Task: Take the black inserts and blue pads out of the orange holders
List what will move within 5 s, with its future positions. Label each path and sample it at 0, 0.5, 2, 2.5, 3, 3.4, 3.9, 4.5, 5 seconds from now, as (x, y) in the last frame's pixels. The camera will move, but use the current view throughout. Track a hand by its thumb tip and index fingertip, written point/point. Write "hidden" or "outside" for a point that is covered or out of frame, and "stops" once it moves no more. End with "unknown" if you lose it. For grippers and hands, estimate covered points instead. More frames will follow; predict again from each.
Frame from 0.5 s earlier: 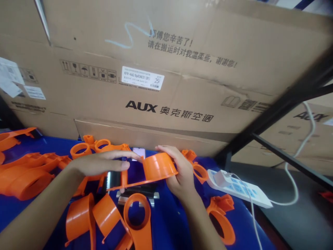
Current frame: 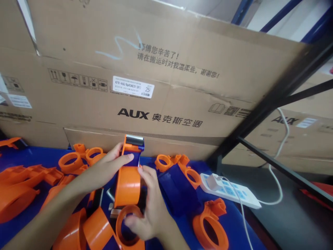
orange tape dispenser holder: (129, 179) (144, 210) (118, 194) (132, 205) (138, 218) (135, 224) (132, 224) (129, 224) (129, 224)
blue plastic pad: (132, 158) (145, 185) (164, 167) (174, 187) hidden hidden hidden hidden hidden
small blue clip: (135, 148) (155, 170) (138, 163) (144, 160) (150, 172) (151, 177) (149, 175) (149, 174) (161, 164)
black insert: (135, 141) (147, 162) (131, 155) (135, 157) (141, 169) (141, 173) hidden hidden (135, 168)
metal blade: (135, 137) (147, 158) (135, 151) (135, 153) (141, 164) (142, 168) hidden hidden hidden
left hand: (134, 155)/(138, 145) (141, 174)/(142, 159) (131, 162)/(132, 152) (134, 169)/(138, 171) (147, 173)/(146, 166) (149, 175)/(146, 174) unknown
right hand: (134, 210)/(143, 167) (149, 174)/(150, 182) (171, 168)/(167, 162) (182, 168)/(178, 160) (149, 179)/(151, 161) (150, 186)/(152, 165) (151, 185)/(152, 163) (158, 183)/(148, 172) (165, 168)/(158, 175)

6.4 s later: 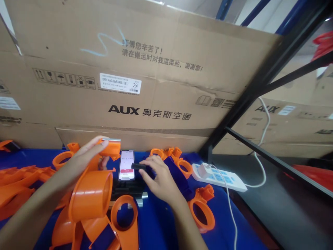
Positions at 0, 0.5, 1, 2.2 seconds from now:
orange tape dispenser holder: (93, 187) (89, 187) (116, 214) (104, 203)
black insert: (138, 166) (122, 183) hidden hidden
metal blade: (111, 140) (108, 137) (130, 164) (143, 196)
left hand: (110, 141)/(111, 150) (107, 138)/(105, 148) (129, 174)/(129, 173) (120, 155)/(125, 153)
right hand: (142, 169)/(140, 164) (123, 182)/(120, 180) (136, 166)/(134, 162) (143, 190)/(146, 192)

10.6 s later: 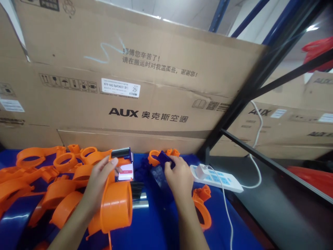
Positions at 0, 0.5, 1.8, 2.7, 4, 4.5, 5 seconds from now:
orange tape dispenser holder: (116, 200) (123, 202) (116, 211) (120, 213) (121, 213) (117, 214) (102, 198)
small blue clip: (131, 156) (140, 159) (135, 165) (133, 167) (148, 162) hidden hidden
black insert: (121, 153) (130, 157) (126, 163) (122, 165) (125, 167) (136, 170) (139, 187)
metal blade: (121, 149) (130, 153) (126, 160) hidden (126, 163) (124, 164) (127, 165)
left hand: (118, 157)/(120, 165) (126, 162)/(125, 173) (128, 161)/(129, 171) (129, 162)/(130, 169) (130, 167)/(129, 163) (130, 165)/(129, 162) (105, 151)/(109, 152)
right hand: (169, 162)/(167, 157) (151, 163)/(148, 154) (136, 174)/(136, 159) (138, 177)/(133, 162) (154, 160)/(151, 157) (138, 173)/(134, 166) (138, 190)/(137, 186)

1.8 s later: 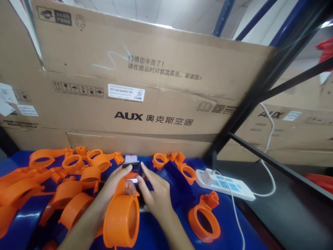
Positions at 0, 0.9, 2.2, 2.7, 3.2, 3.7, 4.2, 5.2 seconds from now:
orange tape dispenser holder: (122, 214) (125, 216) (126, 216) (122, 217) (108, 200) (122, 221) (126, 223) (126, 200)
small blue clip: (140, 168) (137, 170) (153, 166) hidden hidden hidden hidden hidden
black insert: (131, 166) (127, 168) (130, 170) (141, 173) (143, 190) hidden hidden hidden
metal blade: (131, 162) hidden (130, 166) (129, 167) (132, 168) (135, 169) (140, 173) (144, 205)
left hand: (133, 164)/(134, 174) (134, 165)/(135, 172) (135, 170)/(134, 166) (134, 168)/(133, 165) (111, 153)/(115, 154) (132, 166)/(133, 161) (139, 172)/(137, 168) (118, 155)/(123, 158)
right hand: (140, 178)/(140, 162) (143, 180)/(138, 165) (159, 163)/(155, 161) (143, 177)/(139, 169) (143, 194)/(141, 190) (147, 173)/(143, 173) (143, 173)/(144, 175) (139, 198)/(137, 186)

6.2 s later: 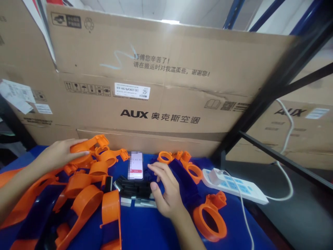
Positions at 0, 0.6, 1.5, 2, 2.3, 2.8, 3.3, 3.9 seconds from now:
orange tape dispenser holder: (87, 146) (63, 150) hidden hidden hidden hidden hidden hidden
orange tape dispenser holder: (111, 210) (111, 210) (130, 192) (152, 197) (144, 197) (137, 195) (131, 198) (131, 203)
left hand: (88, 150)/(86, 139) (89, 170)/(97, 161) (132, 196)/(125, 192) (143, 175)/(134, 186) (139, 170)/(140, 165) (141, 165)/(139, 174) (137, 166)/(139, 172) (137, 170)/(140, 171)
right hand: (154, 182)/(149, 166) (155, 179)/(147, 169) (172, 167)/(157, 160) (153, 167)/(151, 157) (149, 169)/(149, 162) (143, 174)/(146, 183) (142, 175)/(146, 187) (142, 177)/(147, 186)

